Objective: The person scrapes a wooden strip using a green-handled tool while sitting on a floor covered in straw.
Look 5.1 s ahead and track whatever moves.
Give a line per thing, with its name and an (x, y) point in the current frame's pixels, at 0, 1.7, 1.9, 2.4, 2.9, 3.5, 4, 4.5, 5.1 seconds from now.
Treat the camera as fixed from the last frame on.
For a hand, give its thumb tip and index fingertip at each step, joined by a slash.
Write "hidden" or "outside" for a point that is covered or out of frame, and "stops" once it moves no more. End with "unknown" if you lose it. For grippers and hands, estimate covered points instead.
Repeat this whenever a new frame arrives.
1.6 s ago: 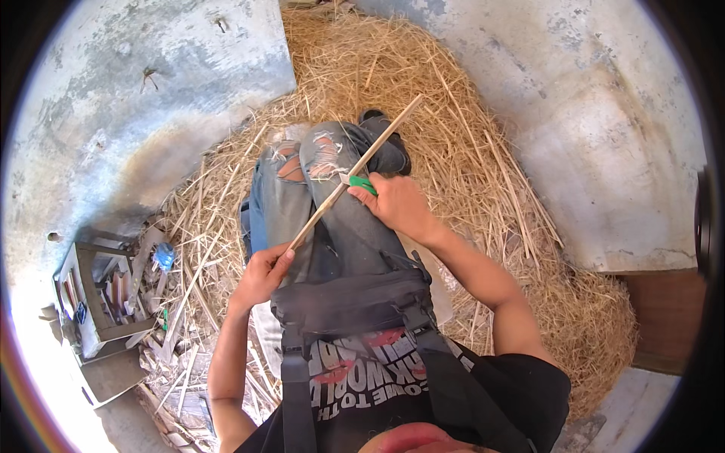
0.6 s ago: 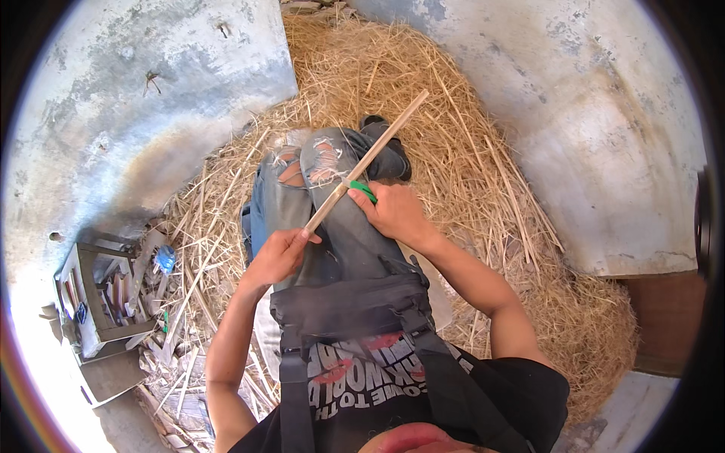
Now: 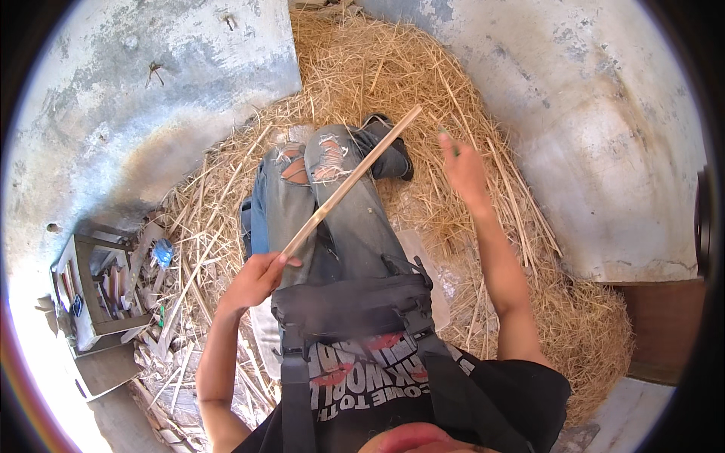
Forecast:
long pale wooden strip: (343, 189) (313, 203) (338, 178) (320, 200) (244, 165) (308, 133) (291, 155) (279, 142) (289, 146)
green utility knife: (455, 148) hidden (458, 149) (391, 145) (300, 78) (326, 126) (345, 75) (342, 86) (336, 97)
left hand: (286, 256)/(297, 267) (258, 286)/(269, 297) (275, 263)/(290, 271) (273, 282)/(281, 243) (250, 186)/(267, 167) (313, 134)/(314, 151) (293, 158)/(302, 168) (279, 149)/(293, 160) (293, 153)/(302, 166)
right hand: (443, 136)/(443, 152) (495, 149)/(480, 161) (462, 133)/(434, 133) (369, 129)/(343, 148) (272, 92)/(287, 98) (317, 129)/(335, 136) (342, 83)/(358, 94) (337, 87)/(353, 102) (333, 94)/(357, 104)

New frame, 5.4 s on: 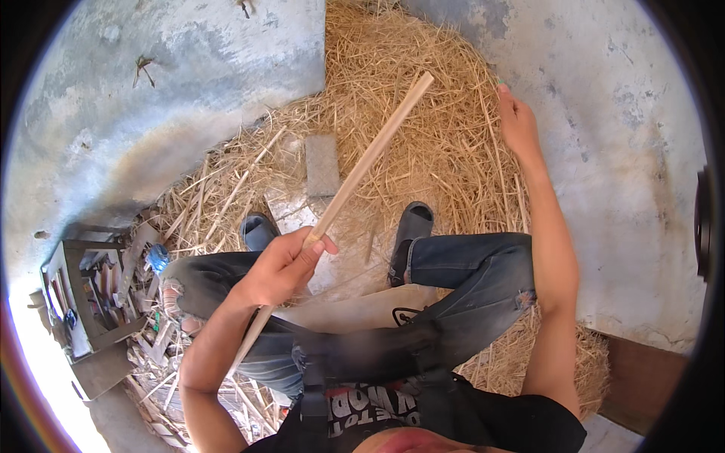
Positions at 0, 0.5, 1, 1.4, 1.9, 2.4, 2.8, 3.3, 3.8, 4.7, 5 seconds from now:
long pale wooden strip: (327, 220) (336, 217) (352, 234) (331, 224) (330, 205) (334, 205) (332, 204) (323, 212) (330, 211) (329, 217) (341, 240)
green utility knife: (415, 124) (468, 100) (493, 102) (460, 104) (383, 158) (375, 187) (359, 194) (466, 96) (360, 212) (352, 211) (413, 127)
left hand: (322, 243)/(332, 254) (331, 241)/(342, 248) (343, 258)/(352, 261) (331, 236)/(339, 233) (329, 220)/(337, 215) (335, 222)/(345, 214) (337, 219)/(340, 218) (325, 222)/(337, 212) (332, 219)/(346, 205) (333, 225)/(344, 212) (338, 250)/(350, 233)
right hand: (494, 88)/(494, 109) (446, 98)/(448, 103) (471, 87)/(464, 97) (446, 105)/(441, 117) (380, 164)/(381, 174) (363, 198)/(381, 201) (360, 196)/(376, 180) (459, 105)/(456, 125) (345, 224)/(369, 221) (337, 223)/(369, 220) (389, 138)/(410, 157)

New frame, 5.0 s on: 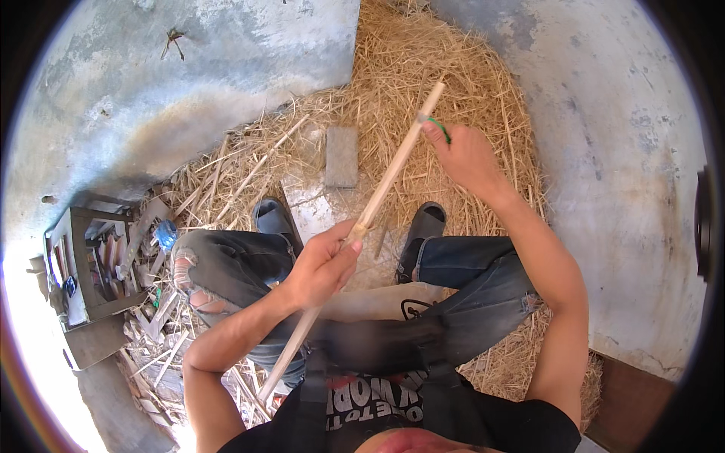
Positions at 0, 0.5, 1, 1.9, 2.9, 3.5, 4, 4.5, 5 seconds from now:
long pale wooden strip: (361, 228) (362, 233) (331, 167) (405, 181) (409, 120) (405, 137) (409, 126) (404, 125) (406, 136)
green utility knife: (439, 127) (479, 109) (481, 115) (472, 125) (386, 176) (429, 127) (402, 158) (387, 176) (424, 130)
left hand: (358, 238)/(370, 223) (354, 248)/(363, 230) (326, 195)/(335, 174) (380, 208)/(394, 192) (361, 196)/(365, 198) (353, 208)/(358, 212) (353, 208)/(359, 211) (351, 208)/(355, 209) (353, 212)/(358, 214)
right hand: (417, 135)/(433, 155) (462, 99)/(474, 135) (458, 110)/(458, 125) (468, 89)/(450, 113) (377, 181)/(397, 189) (411, 132)/(428, 154) (393, 157)/(414, 174) (377, 177)/(401, 191) (398, 140)/(422, 168)

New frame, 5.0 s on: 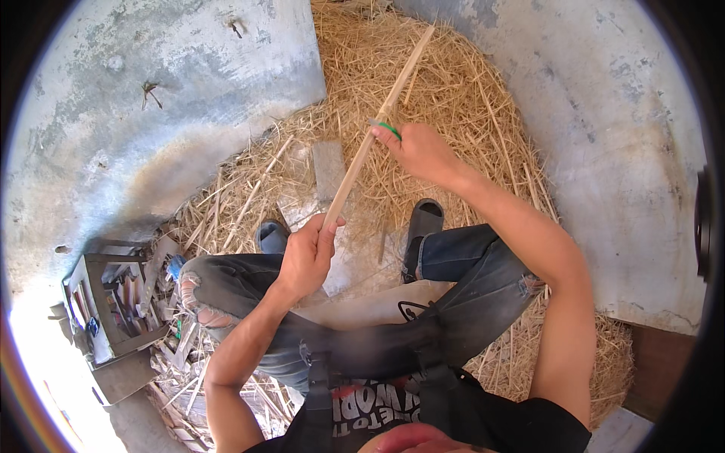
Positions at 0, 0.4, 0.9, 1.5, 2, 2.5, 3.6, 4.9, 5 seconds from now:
long pale wooden strip: (369, 139) (361, 131) (368, 132) (381, 130) (398, 138) (350, 138) (351, 143) (368, 171) (362, 167)
green utility knife: (389, 129) (371, 149) (395, 115) (438, 79) (439, 110) (369, 182) (357, 168) (444, 103) (468, 96)
left hand: (330, 222)/(339, 223) (326, 217)/(333, 216) (327, 218)/(334, 217) (328, 224)/(337, 220) (355, 227)/(364, 231) (336, 206)/(349, 207) (327, 212)/(335, 218) (340, 226)/(350, 236) (335, 220)/(348, 235)
right hand: (362, 145)/(396, 167) (355, 153)/(395, 169) (375, 129)/(399, 136) (429, 79)/(434, 107) (411, 96)/(407, 113) (363, 192)/(380, 187) (359, 168)/(383, 165) (421, 90)/(409, 98) (447, 69)/(432, 81)

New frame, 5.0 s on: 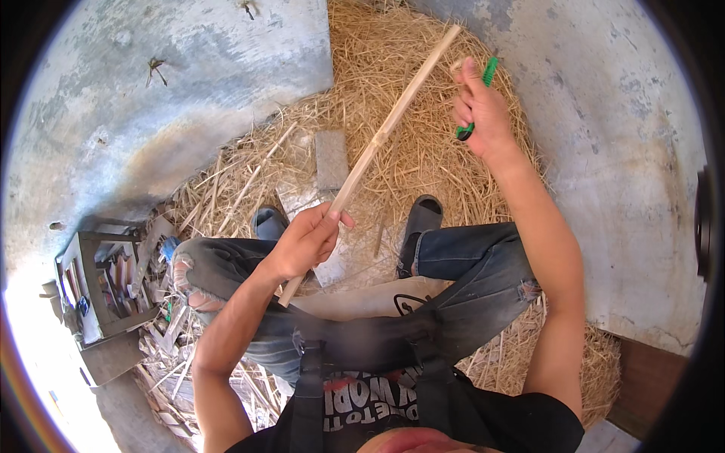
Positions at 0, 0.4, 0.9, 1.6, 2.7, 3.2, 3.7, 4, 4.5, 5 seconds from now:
long pale wooden strip: (367, 157) (379, 147) (370, 112) (356, 101) (387, 103) (357, 114) (381, 118) (371, 103) (364, 110) (383, 113)
green utility knife: (479, 94) (409, 137) (375, 180) (378, 137) (430, 93) (364, 166) (484, 68) (377, 166) (358, 180) (422, 105)
left hand: (335, 210)/(348, 226) (341, 202)/(357, 225) (332, 193)/(346, 214) (324, 192)/(335, 214) (335, 201)/(347, 224) (328, 202)/(334, 215) (329, 218)/(341, 240) (319, 198)/(340, 226) (316, 201)/(333, 228) (311, 206)/(328, 239)
right hand: (461, 65)/(444, 77) (377, 131)/(385, 147) (364, 184)/(383, 187) (363, 156)/(392, 154) (423, 99)/(422, 128) (357, 166)/(385, 167) (474, 72)/(474, 92) (364, 172)/(382, 172) (356, 175)/(378, 167) (411, 104)/(421, 135)

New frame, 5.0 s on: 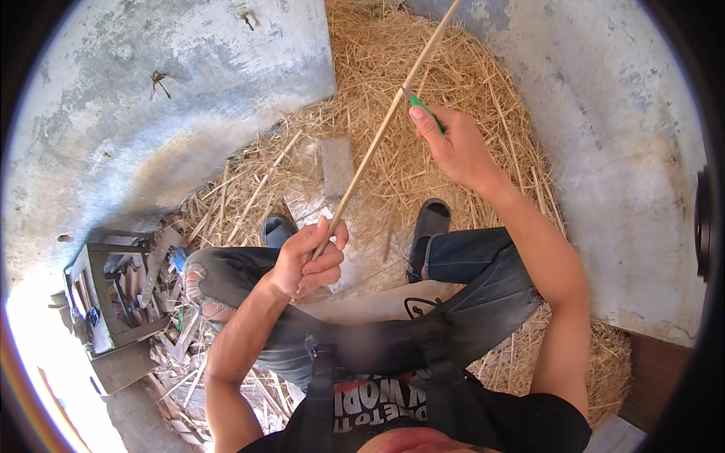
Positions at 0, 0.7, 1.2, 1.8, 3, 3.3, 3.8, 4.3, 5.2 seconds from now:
long pale wooden strip: (387, 120) (400, 121) (375, 102) (362, 227) (351, 208) (349, 219) (367, 213) (344, 220) (332, 222)
green utility knife: (425, 111) (398, 149) (397, 169) (400, 187) (409, 132) (510, 89) (450, 107) (381, 186) (389, 162)
left hand: (319, 214)/(338, 246) (338, 219)/(354, 247) (328, 214)/(322, 191) (348, 252)/(351, 228) (344, 232)/(355, 217) (335, 251)/(347, 237) (354, 237)/(371, 230) (349, 219)/(363, 214) (342, 213)/(349, 199)
right hand: (414, 111)/(425, 140) (364, 170)/(378, 175) (393, 186)/(391, 173) (421, 186)/(417, 178) (399, 137)/(429, 150) (497, 83)/(504, 117) (425, 100)/(429, 125) (372, 191)/(394, 194) (385, 169)/(402, 171)

